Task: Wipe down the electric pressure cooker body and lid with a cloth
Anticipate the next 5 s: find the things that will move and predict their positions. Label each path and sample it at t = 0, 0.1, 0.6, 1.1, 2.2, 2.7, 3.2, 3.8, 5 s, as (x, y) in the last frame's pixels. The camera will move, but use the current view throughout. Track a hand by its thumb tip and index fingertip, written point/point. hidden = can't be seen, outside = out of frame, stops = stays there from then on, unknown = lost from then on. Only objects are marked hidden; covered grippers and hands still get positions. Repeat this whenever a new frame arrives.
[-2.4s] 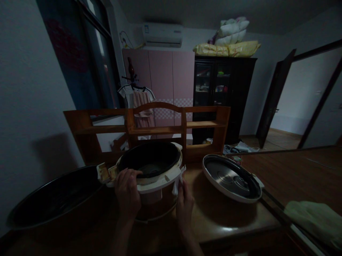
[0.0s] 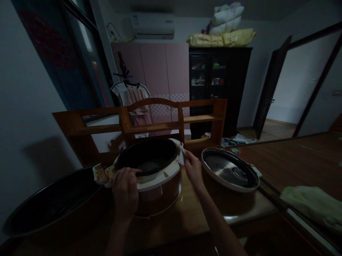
white wiping cloth: (182, 154) (180, 153) (180, 163) (182, 175) (180, 160) (180, 162) (180, 160) stops
right hand: (186, 156)/(182, 148) (184, 156)/(180, 148) (182, 178)/(181, 157) (185, 180)/(179, 169) (186, 177)/(180, 160) (187, 177)/(180, 160) (187, 172)/(182, 155) (188, 175)/(180, 161) (185, 176)/(180, 156)

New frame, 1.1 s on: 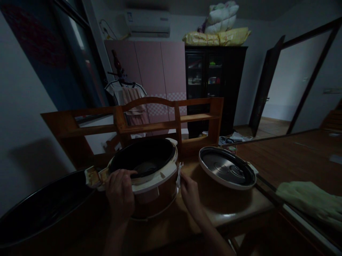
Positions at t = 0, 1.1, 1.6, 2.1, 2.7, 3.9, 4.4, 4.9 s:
white wiping cloth: (179, 175) (177, 160) (177, 163) (177, 160) (178, 160) (178, 159) (177, 183) (178, 160)
right hand: (182, 181)/(176, 169) (183, 177)/(177, 160) (184, 177)/(177, 160) (184, 172)/(179, 155) (185, 175)/(176, 161) (182, 176)/(176, 156) (181, 197)/(177, 175) (181, 177)/(178, 157)

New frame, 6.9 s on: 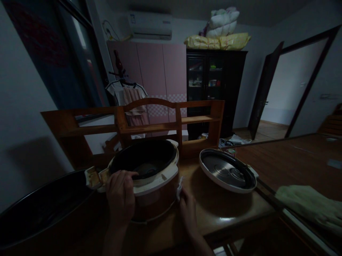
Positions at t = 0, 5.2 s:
electric pressure cooker body: (144, 178) (172, 166)

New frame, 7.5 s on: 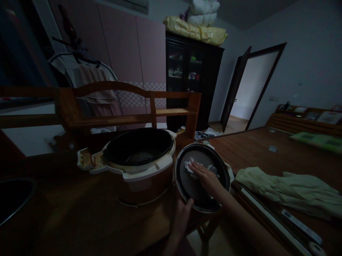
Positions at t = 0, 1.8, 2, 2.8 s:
white wiping cloth: (190, 167) (202, 186) (206, 182) (199, 168)
right hand: (202, 174)/(189, 164) (213, 199)/(198, 183) (215, 199)/(206, 178) (206, 181)/(201, 164)

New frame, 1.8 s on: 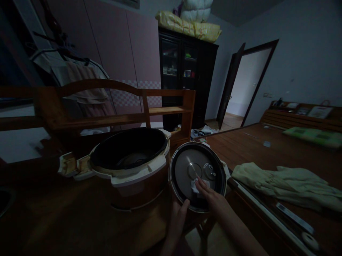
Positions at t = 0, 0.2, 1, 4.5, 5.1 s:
white wiping cloth: (198, 186) (202, 181) (196, 167) hidden (242, 208)
round pressure cooker lid: (198, 176) (198, 177) (197, 177) (207, 181) (208, 184)
left hand: (188, 198)/(182, 183) (187, 197)/(181, 183) (188, 197)/(181, 184) (212, 172)/(208, 157) (215, 173)/(210, 157)
right hand: (210, 198)/(195, 183) (212, 198)/(202, 177) (202, 180)/(198, 163) unknown

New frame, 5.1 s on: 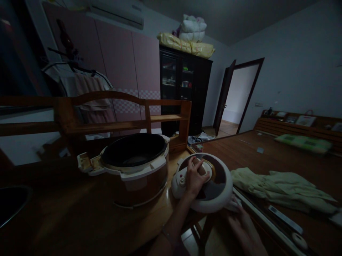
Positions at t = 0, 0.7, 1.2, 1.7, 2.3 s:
white wiping cloth: (233, 205) (246, 200) (234, 196) (209, 192) (199, 197)
round pressure cooker lid: (203, 183) (198, 180) (195, 177) (195, 173) (195, 173)
left hand: (208, 173)/(204, 159) (205, 170)/(203, 160) (209, 172)/(199, 157) (201, 192)/(202, 192) (192, 180)/(191, 182)
right hand: (231, 198)/(230, 195) (259, 206)/(249, 198) (245, 200)/(235, 192) (217, 195)/(210, 187) (206, 186)/(205, 188)

